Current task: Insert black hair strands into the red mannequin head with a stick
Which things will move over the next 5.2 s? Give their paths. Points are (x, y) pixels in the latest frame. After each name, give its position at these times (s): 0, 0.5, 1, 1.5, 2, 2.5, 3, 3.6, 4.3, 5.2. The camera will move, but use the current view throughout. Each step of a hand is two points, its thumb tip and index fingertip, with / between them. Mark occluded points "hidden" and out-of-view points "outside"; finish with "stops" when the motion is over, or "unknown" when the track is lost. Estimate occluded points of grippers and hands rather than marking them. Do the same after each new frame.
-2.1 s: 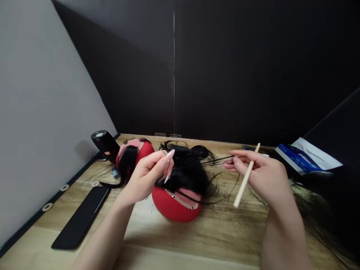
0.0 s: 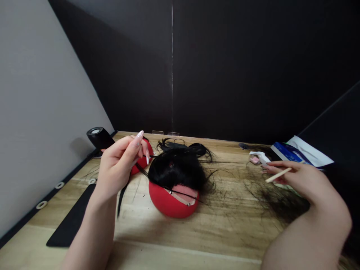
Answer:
wooden stick tool: (280, 175) (274, 172) (242, 179) (196, 190) (234, 199) (288, 182) (205, 215) (205, 184) (269, 174) (218, 182)
thin bundle of black hair strands: (136, 160) (133, 154) (133, 164) (155, 201) (156, 167) (150, 202) (143, 235) (151, 252) (144, 229) (147, 242)
left hand: (140, 138)/(140, 157) (131, 132)/(134, 149) (145, 141)/(146, 155) (177, 164)/(174, 182) (144, 152)/(139, 180) unknown
right hand: (266, 167)/(268, 164) (258, 161)/(257, 160) unknown

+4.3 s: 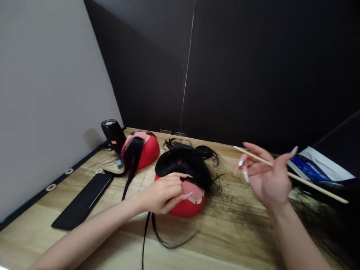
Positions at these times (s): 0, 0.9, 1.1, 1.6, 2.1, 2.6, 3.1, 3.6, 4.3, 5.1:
wooden stick tool: (288, 173) (230, 180) (230, 178) (229, 180) (231, 186) (232, 189) (231, 190) (232, 190) (228, 181) (222, 171)
thin bundle of black hair strands: (152, 217) (157, 228) (161, 237) (160, 222) (153, 221) (155, 210) (125, 217) (122, 217) (121, 217) (148, 233)
left hand: (185, 196)/(182, 203) (177, 199)/(179, 208) (189, 224)/(172, 235) outside outside/(170, 267) (197, 237)/(180, 242) (196, 234)/(181, 238) (196, 235)/(181, 238) (196, 233)/(181, 237) (182, 188)/(181, 191)
right hand: (282, 152)/(244, 153) (197, 177)/(194, 183) (197, 176)/(194, 183) (198, 176)/(193, 182) (194, 180)/(191, 185) (194, 181)/(192, 186) (194, 182)/(192, 187) (194, 182)/(191, 187) (194, 179)/(192, 185) (201, 172)/(197, 179)

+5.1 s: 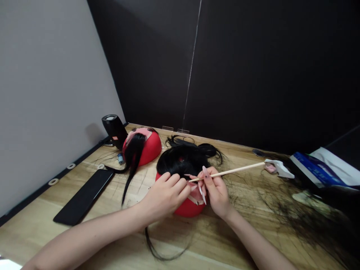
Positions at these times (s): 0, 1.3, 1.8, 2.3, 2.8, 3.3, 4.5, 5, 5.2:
wooden stick tool: (227, 172) (225, 171) (228, 175) (230, 179) (228, 175) (228, 177) (224, 170) (226, 174) (225, 174)
thin bundle of black hair strands: (148, 234) (149, 246) (152, 247) (152, 248) (152, 252) hidden (178, 248) (174, 257) (174, 259)
left hand: (185, 188)/(183, 192) (193, 231)/(183, 233) (196, 225)/(186, 233) (197, 226)/(187, 232) (195, 240)/(182, 241) (197, 263)/(180, 262) (198, 262)/(177, 257) outside/(178, 262) outside/(176, 262)

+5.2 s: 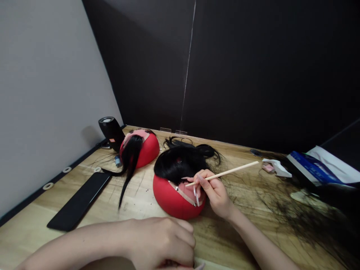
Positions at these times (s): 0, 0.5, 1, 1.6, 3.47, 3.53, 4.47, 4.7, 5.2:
wooden stick tool: (222, 174) (219, 168) (218, 167) (223, 161) (206, 191) (206, 191) (205, 160) (205, 165) (211, 173)
thin bundle of black hair strands: (170, 262) (172, 247) (173, 247) (151, 266) hidden (127, 265) (124, 259) (123, 257) outside
red mannequin head with full black hair: (179, 183) (179, 183) (179, 183) (179, 183) (179, 183) (179, 183) (184, 177) (183, 179) (177, 189)
left hand: outside/(172, 266) (193, 262)/(171, 259) (194, 261)/(173, 258) (194, 254)/(177, 256) unknown
right hand: (200, 177)/(197, 187) (199, 173)/(198, 183) (196, 172)/(200, 181) (198, 167)/(201, 176) (188, 183)/(183, 181) (186, 180)/(183, 183) (189, 151)/(195, 156) (190, 155)/(197, 160) (201, 162)/(204, 167)

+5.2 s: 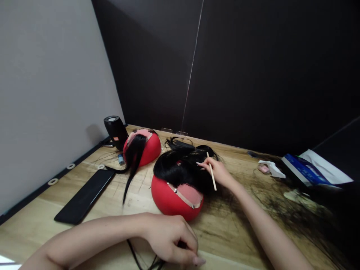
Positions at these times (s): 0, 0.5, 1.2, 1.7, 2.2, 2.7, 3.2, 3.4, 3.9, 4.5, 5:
wooden stick tool: (211, 172) (234, 214) (259, 215) (267, 184) (206, 205) (200, 203) (207, 201) (231, 197) (222, 213) (205, 203) (202, 203)
thin bundle of black hair strands: (157, 262) (189, 242) (156, 199) (127, 188) (149, 203) (148, 195) (147, 197) (152, 211) (152, 207) (152, 199) (151, 198)
left hand: (198, 267)/(182, 264) (196, 207)/(191, 220) (152, 162)/(136, 192) (118, 170)/(100, 195) (164, 186)/(145, 197) (184, 157)/(173, 168) (181, 156)/(170, 168) (187, 187)/(178, 198) (181, 199)/(164, 202) (178, 191)/(157, 191) (178, 190)/(158, 189)
right hand: (201, 162)/(205, 166) (201, 205)/(191, 184) (217, 193)/(221, 210) (249, 175)/(248, 163) (196, 190)/(188, 189) (192, 205)/(196, 176) (196, 205)/(196, 173) (212, 190)/(209, 167) (202, 188)/(196, 190) (188, 187)/(183, 187) (189, 187)/(185, 185)

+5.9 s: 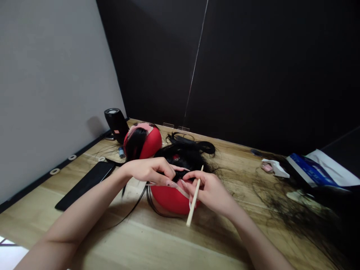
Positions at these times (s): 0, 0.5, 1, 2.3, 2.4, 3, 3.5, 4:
wooden stick tool: (196, 195) (202, 193) (224, 179) (207, 191) (216, 184) (262, 158) (221, 171) (221, 167)
thin bundle of black hair strands: (147, 191) (147, 191) (146, 189) (147, 192) (148, 188) (149, 202) (149, 193) (149, 192)
left hand: (176, 185)/(156, 184) (176, 185)/(156, 183) (175, 178)/(154, 180) (178, 181)/(160, 185) (177, 171)/(160, 181) (182, 192)/(165, 195) (179, 186)/(161, 183) (178, 184)/(160, 183)
right hand: (182, 184)/(182, 183) (188, 179)/(186, 180) (207, 162)/(206, 162) (193, 174)/(190, 175) (200, 168)/(198, 169) (242, 146)/(223, 164) (194, 173)/(189, 177) (192, 173)/(193, 177)

